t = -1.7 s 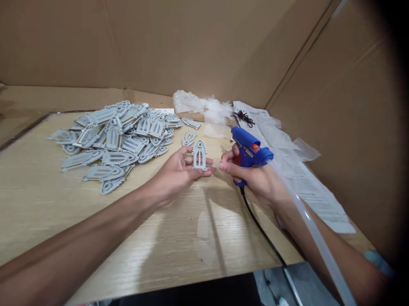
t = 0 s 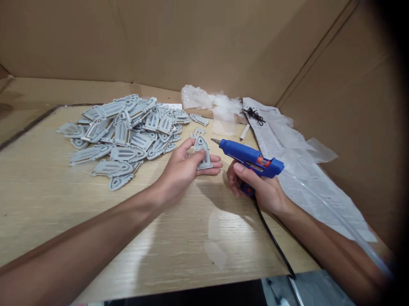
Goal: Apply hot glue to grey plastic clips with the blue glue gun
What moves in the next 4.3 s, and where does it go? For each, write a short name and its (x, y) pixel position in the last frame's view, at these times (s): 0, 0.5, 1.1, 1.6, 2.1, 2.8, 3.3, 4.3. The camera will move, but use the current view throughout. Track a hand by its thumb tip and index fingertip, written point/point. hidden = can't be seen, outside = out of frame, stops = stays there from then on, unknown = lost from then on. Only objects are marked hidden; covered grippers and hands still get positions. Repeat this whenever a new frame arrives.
blue hot glue gun: (249, 160) (239, 160) (240, 159) (240, 161) (235, 165) (262, 141) (275, 138) (251, 153)
grey plastic clip: (203, 153) (203, 154) (203, 154) (202, 154) (203, 154) (207, 154) (222, 163) (203, 152)
left hand: (208, 153)/(203, 148) (213, 160)/(205, 146) (214, 160)/(206, 146) (214, 160)/(206, 147) (212, 161)/(205, 148) (213, 161)/(203, 150) (225, 166)/(222, 161) (206, 141)/(214, 142)
right hand: (232, 164)/(231, 182) (225, 164)/(230, 185) (224, 162)/(231, 186) (223, 164)/(238, 190) (217, 169)/(220, 182) (242, 142)/(245, 155) (261, 127)/(256, 142) (244, 150)/(235, 171)

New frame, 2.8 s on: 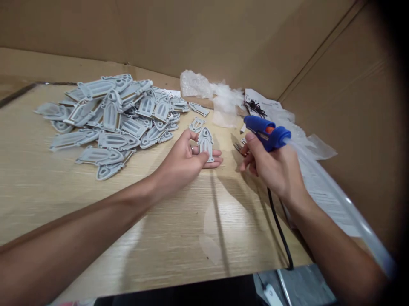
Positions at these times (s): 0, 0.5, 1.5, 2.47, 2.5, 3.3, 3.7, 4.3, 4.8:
blue hot glue gun: (266, 133) (280, 130) (254, 145) (248, 146) (248, 146) (247, 146) (245, 149) (234, 154) (283, 125)
grey plastic clip: (206, 145) (221, 155) (202, 142) (205, 147) (205, 147) (206, 146) (204, 148) (204, 146) (203, 137)
left hand: (211, 153)/(202, 141) (224, 159)/(221, 153) (206, 130)/(214, 133) (211, 133)/(216, 141) (211, 133)/(216, 141) (215, 132)/(216, 135) (216, 135)/(214, 137) (212, 133)/(215, 138) (207, 122)/(205, 123)
right hand: (244, 133)/(246, 148) (266, 118)/(258, 135) (247, 142)/(235, 165) (240, 144)/(233, 170) (240, 144)/(233, 170) (237, 146)/(235, 172) (230, 150)/(225, 171) (219, 160)/(230, 171) (266, 120)/(258, 142)

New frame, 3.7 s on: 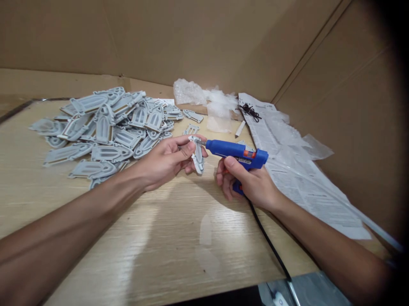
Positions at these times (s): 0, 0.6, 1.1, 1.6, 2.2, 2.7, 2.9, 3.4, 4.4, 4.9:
blue hot glue gun: (238, 155) (227, 161) (275, 128) (283, 125) (247, 146) (244, 151) (263, 135) (251, 138) (251, 139) (247, 143)
grey plastic clip: (197, 156) (196, 154) (195, 145) hidden hidden hidden hidden hidden hidden hidden
grey plastic clip: (191, 130) (191, 130) (191, 130) (191, 130) (191, 140) (189, 143) (200, 146) (213, 157) (210, 153) (209, 149)
left hand: (206, 143)/(207, 144) (203, 141)/(207, 145) (197, 131)/(197, 131) (127, 68)/(129, 64) (193, 148)/(190, 149) (192, 152)/(186, 143) (208, 158)/(194, 143) (220, 170)/(212, 152) (219, 163)/(211, 143) (216, 155)/(215, 147)
right hand: (222, 157)/(220, 177) (212, 167)/(225, 177) (258, 125)/(252, 146) (268, 121)/(262, 136) (244, 165)/(245, 159) (243, 172)/(245, 166) (237, 157)/(244, 159) (224, 156)/(233, 156) (219, 154)/(229, 153) (214, 158)/(226, 154)

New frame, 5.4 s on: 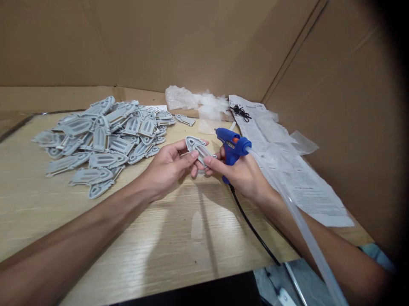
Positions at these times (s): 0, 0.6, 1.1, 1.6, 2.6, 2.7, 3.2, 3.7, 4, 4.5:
blue hot glue gun: (233, 145) (233, 151) (225, 158) (224, 156) (219, 160) (216, 161) (243, 135) (263, 130) (256, 126) (274, 121)
grey plastic clip: (199, 152) (185, 152) (185, 154) (186, 155) (186, 154) (187, 153) (187, 151) (195, 157) (191, 150) (190, 147)
left hand: (208, 154)/(207, 149) (199, 157)/(196, 151) (195, 160)/(193, 158) (196, 160)/(193, 160) (198, 158)/(192, 160) (201, 159)/(192, 160) (195, 153)/(199, 153) (205, 161)/(201, 165) (203, 156)/(192, 150) (200, 148)/(192, 153)
right hand: (202, 157)/(217, 160) (221, 152)/(218, 172) (213, 159)/(217, 182) (210, 159)/(217, 182) (203, 165)/(217, 189) (198, 171)/(214, 189) (224, 138)/(235, 151) (261, 111)/(253, 132) (248, 118)/(240, 136) (246, 124)/(246, 130)

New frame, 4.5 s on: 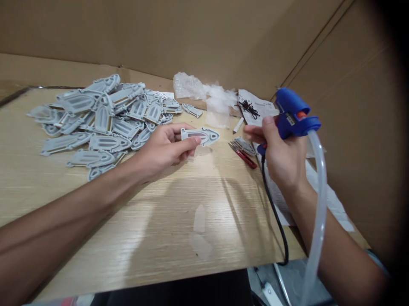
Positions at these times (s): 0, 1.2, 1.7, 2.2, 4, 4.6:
blue hot glue gun: (293, 116) (240, 144) (237, 145) (237, 146) (275, 117) (252, 133)
grey plastic clip: (199, 136) (192, 142) (194, 145) (193, 145) (195, 147) hidden
left hand: (210, 138)/(200, 144) (202, 134)/(206, 132) (201, 137)/(209, 134) (201, 136)/(207, 134) (203, 140)/(206, 138) (138, 83)/(110, 53)
right hand: (261, 117)/(258, 125) (233, 146)/(223, 164) (227, 148)/(223, 168) (224, 150)/(223, 174) (254, 123)/(260, 130) (242, 146)/(254, 144)

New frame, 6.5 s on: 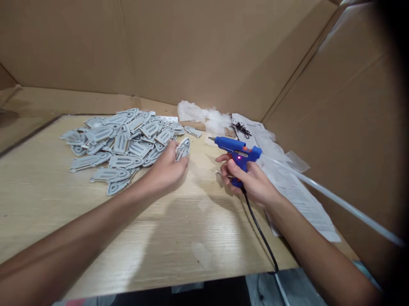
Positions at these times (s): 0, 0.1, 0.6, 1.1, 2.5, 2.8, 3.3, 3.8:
blue hot glue gun: (238, 152) (237, 151) (248, 142) (249, 145) (240, 163) (240, 163) (243, 159) (233, 169)
grey plastic clip: (183, 150) (188, 155) (207, 185) (206, 181) (209, 173) (210, 174) (208, 171) (191, 153)
left hand: (187, 161)/(185, 152) (195, 167)/(194, 161) (203, 203)/(201, 197) (195, 193)/(194, 194) (218, 192)/(217, 188) (217, 192)/(217, 188) (215, 183)/(216, 179) (202, 164)/(200, 161)
right hand: (225, 159)/(218, 161) (229, 157)/(222, 161) (236, 176)/(235, 150) (237, 164)/(239, 158) (216, 170)/(221, 171) (216, 170)/(222, 169) (219, 166)/(229, 167) (214, 174)/(206, 171)

